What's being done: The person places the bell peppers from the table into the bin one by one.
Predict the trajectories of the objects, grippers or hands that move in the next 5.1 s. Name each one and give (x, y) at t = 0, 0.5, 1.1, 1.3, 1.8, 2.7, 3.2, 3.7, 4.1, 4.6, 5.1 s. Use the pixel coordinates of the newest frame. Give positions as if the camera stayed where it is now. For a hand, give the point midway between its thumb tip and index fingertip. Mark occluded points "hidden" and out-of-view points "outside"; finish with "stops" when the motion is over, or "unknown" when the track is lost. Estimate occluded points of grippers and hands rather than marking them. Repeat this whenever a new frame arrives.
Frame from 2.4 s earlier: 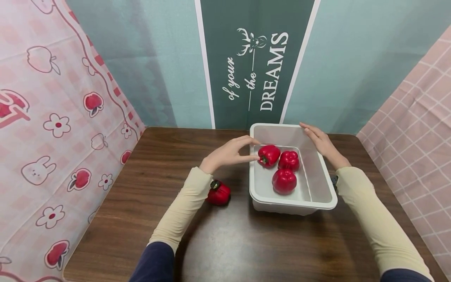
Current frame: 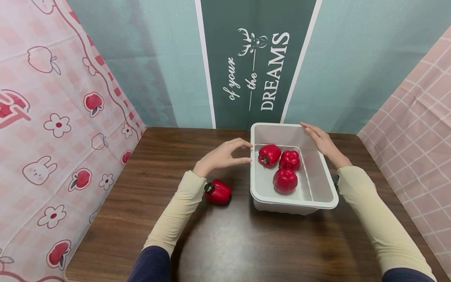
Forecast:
left hand: (255, 155) (254, 156) (251, 158) (251, 159) (249, 160) (247, 164) (247, 165) (243, 162) (242, 164) (239, 169) (238, 172)

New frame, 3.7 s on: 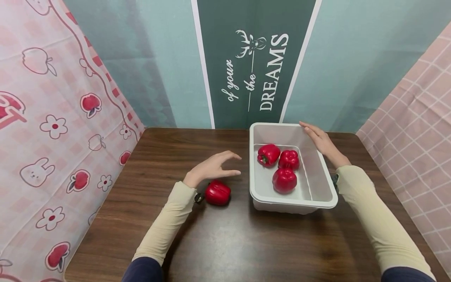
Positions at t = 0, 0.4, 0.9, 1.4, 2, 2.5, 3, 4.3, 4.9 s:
left hand: (245, 168) (243, 170) (241, 175) (239, 178) (239, 180) (239, 180) (237, 184) (234, 190) (232, 192)

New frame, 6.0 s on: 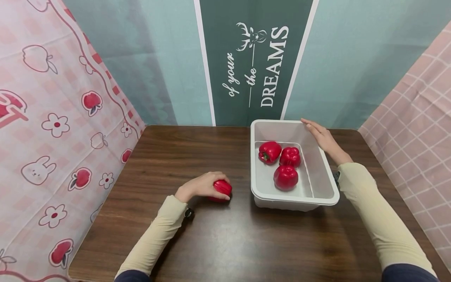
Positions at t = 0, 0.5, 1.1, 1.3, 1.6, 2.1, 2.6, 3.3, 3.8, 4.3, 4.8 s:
red bell pepper: (221, 189) (221, 189) (225, 185) (226, 184) (228, 181) (229, 180) (229, 177) (230, 174) (231, 171) (231, 169) (233, 168)
left hand: (233, 194) (234, 194) (237, 190) (238, 188) (240, 186) (241, 185) (242, 182) (242, 178) (244, 176) stops

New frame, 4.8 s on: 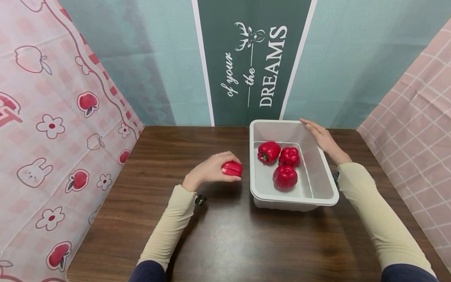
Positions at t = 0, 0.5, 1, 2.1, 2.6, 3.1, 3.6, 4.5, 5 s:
red bell pepper: (231, 169) (231, 168) (232, 165) (234, 162) (234, 161) (236, 160) (237, 159) (238, 156) (240, 155)
left hand: (244, 173) (244, 171) (246, 169) (247, 166) (248, 164) (250, 163) (251, 162) (252, 159) (254, 159)

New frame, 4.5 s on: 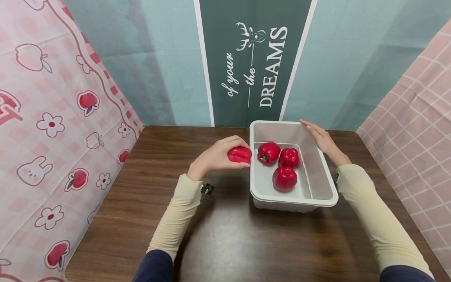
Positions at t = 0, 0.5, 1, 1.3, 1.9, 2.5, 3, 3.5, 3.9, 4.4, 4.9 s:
red bell pepper: (239, 155) (241, 154) (242, 153) (243, 152) (248, 147) (249, 147) (250, 148) (252, 148) (254, 147) (256, 147) (258, 147)
left hand: (253, 159) (255, 158) (256, 157) (258, 156) (263, 150) unknown

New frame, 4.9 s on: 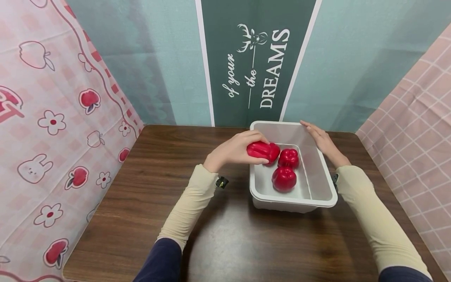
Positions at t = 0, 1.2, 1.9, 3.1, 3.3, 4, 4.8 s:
red bell pepper: (258, 150) (262, 149) (264, 150) (269, 153) (269, 154) (270, 155) (270, 161)

